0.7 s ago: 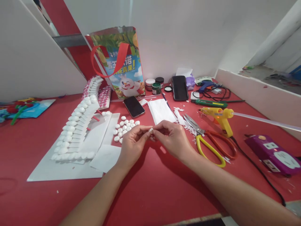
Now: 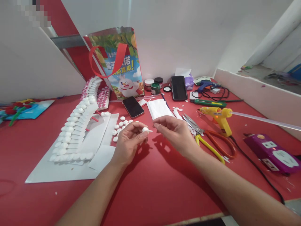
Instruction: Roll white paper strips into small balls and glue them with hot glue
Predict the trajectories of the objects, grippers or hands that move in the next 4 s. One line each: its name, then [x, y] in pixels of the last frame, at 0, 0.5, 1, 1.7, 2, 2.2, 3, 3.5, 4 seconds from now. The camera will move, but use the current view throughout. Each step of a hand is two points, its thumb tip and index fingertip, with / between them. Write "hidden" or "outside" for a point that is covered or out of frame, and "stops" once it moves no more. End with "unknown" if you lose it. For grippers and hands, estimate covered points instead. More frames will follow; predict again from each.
small white paper ball: [145, 129] [148, 131] [151, 128] [154, 126] [153, 127] [152, 129] [148, 128] stops
left hand: [148, 130]/[145, 128] [150, 133]/[150, 128] [150, 133]/[151, 122] [148, 128]/[144, 133] [144, 125]/[142, 141] [147, 126]/[148, 123] [146, 128]/[146, 124] stops
right hand: [155, 125]/[154, 125] [149, 126]/[151, 133] [148, 130]/[153, 130] [150, 125]/[158, 127] [150, 127]/[157, 127] [150, 131]/[155, 129] [208, 141]/[208, 140] [209, 144]/[210, 140] [199, 144]/[202, 132]

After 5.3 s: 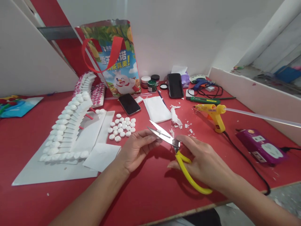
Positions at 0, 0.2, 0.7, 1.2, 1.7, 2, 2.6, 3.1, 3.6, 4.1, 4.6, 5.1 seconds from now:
small white paper ball: [159, 133] [161, 134] [160, 134] [159, 133] [161, 136] [161, 136] [160, 136] [153, 131] [153, 130] [158, 132] stops
scissors with yellow and red handles: [176, 144] [179, 146] [192, 136] [184, 141] [180, 144] [181, 145] [194, 136] [204, 141] [192, 137] [176, 142] [175, 142] [176, 144]
left hand: [159, 137]/[157, 134] [161, 138]/[159, 135] [160, 136]/[157, 130] [159, 135]/[157, 130] [160, 140]/[159, 135] [160, 140]/[160, 135] [160, 137]/[161, 132] [154, 132]/[155, 128] [154, 131]/[149, 128] [157, 135]/[155, 129] [158, 135]/[155, 129] [157, 137]/[154, 134]
right hand: [167, 163]/[175, 143] [169, 163]/[177, 145] [182, 147]/[188, 139] [176, 162]/[180, 136] [172, 167]/[177, 143] [172, 166]/[178, 145] [186, 145]/[191, 140] [200, 148]/[208, 148] [183, 153]/[191, 140] [166, 164]/[174, 142] [166, 163]/[174, 140] [167, 159]/[175, 141]

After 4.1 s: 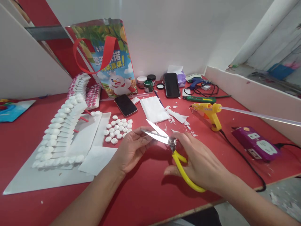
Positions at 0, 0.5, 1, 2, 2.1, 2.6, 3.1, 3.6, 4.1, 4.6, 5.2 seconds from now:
small white paper ball: [154, 133] [155, 133] [154, 134] hidden hidden [160, 137] [152, 134] [156, 135] [158, 135] [155, 134] [151, 132]
scissors with yellow and red handles: [172, 143] [172, 142] [173, 144] [180, 149] [182, 149] [196, 135] [200, 138] [178, 145] [178, 145] [180, 147] [191, 126]
left hand: [153, 136]/[151, 130] [154, 136]/[151, 130] [154, 138]/[151, 135] [162, 140]/[160, 137] [163, 141]/[162, 139] [160, 138]/[159, 134] [155, 135]/[156, 131] [157, 137]/[153, 132] [158, 138]/[154, 134] [159, 139]/[155, 137] [153, 133]/[153, 131]
right hand: [163, 165]/[171, 142] [163, 164]/[172, 140] [165, 160]/[172, 141] [175, 161]/[179, 146] [175, 162]/[180, 148] [190, 144]/[195, 139] [194, 146]/[201, 143] [170, 166]/[178, 144] [169, 161]/[177, 144] [175, 163]/[178, 146] [193, 132]/[198, 133]

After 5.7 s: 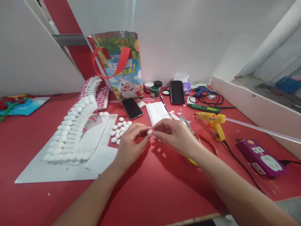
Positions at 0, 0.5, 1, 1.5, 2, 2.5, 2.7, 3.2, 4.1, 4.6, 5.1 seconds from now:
small white paper ball: [150, 132] [148, 133] [152, 132] [153, 133] [153, 133] [153, 133] [152, 131] [154, 136] [153, 135] [137, 125] [140, 130]
left hand: [151, 134]/[153, 131] [150, 134]/[151, 132] [153, 132]/[152, 130] [152, 133]/[153, 131] [153, 133]/[154, 131] [155, 135]/[156, 130] [153, 133]/[152, 130] [156, 136]/[153, 139] [150, 137]/[154, 135] [137, 126]/[137, 126] [139, 128]/[140, 130]
right hand: [152, 132]/[154, 133] [151, 133]/[152, 132] [151, 132]/[154, 132] [149, 135]/[153, 134] [151, 134]/[154, 134] [150, 133]/[155, 131] [156, 127]/[157, 128] [153, 138]/[151, 134] [149, 139]/[152, 140] [154, 128]/[157, 137] [159, 123]/[161, 130]

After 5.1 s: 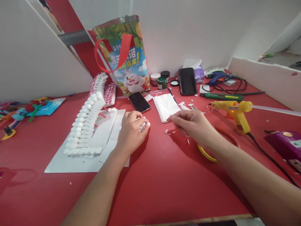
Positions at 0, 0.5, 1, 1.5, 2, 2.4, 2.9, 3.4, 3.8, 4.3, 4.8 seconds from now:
white tissue sheet: [166, 106] [166, 106] [166, 106] [166, 106] [166, 106] [166, 106] [174, 117] [171, 132] [177, 119] [169, 107] [168, 107]
left hand: [147, 123]/[148, 124] [149, 124]/[150, 122] [152, 125]/[155, 128] [160, 129]/[157, 138] [172, 140]/[173, 147] [164, 134]/[166, 118] [145, 116]/[144, 109] [155, 125]/[147, 111] [150, 121]/[143, 109] [153, 123]/[152, 117] [153, 123]/[155, 120]
right hand: [168, 116]/[171, 124] [183, 114]/[184, 110] [152, 166]/[155, 137] [173, 160]/[175, 137] [173, 120]/[171, 120] [173, 118]/[173, 120] [184, 115]/[185, 115] [168, 125]/[170, 125] [183, 108]/[183, 112] [172, 113]/[172, 109] [174, 119]/[172, 121]

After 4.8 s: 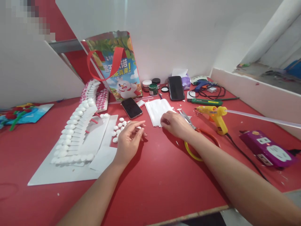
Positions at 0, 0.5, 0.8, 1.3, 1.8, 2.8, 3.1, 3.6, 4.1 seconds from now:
scissors with yellow and red handles: [191, 126] [191, 126] [191, 126] [191, 126] [191, 126] [191, 126] [195, 126] [194, 123] [170, 122]
white tissue sheet: [159, 111] [159, 111] [159, 110] [155, 109] [156, 127] [165, 151] [166, 152] [169, 148] [160, 151]
left hand: [144, 127]/[146, 124] [145, 128]/[147, 125] [145, 128]/[148, 125] [146, 128]/[148, 124] [144, 126]/[141, 116] [160, 140]/[164, 139] [159, 139]/[162, 138] [161, 140]/[163, 142] [168, 141]/[162, 131]
right hand: [164, 122]/[162, 124] [166, 122]/[163, 122] [167, 119]/[166, 121] [161, 115]/[159, 118] [161, 129]/[163, 128] [195, 139]/[198, 134] [199, 137]/[199, 134] [192, 132]/[197, 125] [173, 140]/[174, 124]

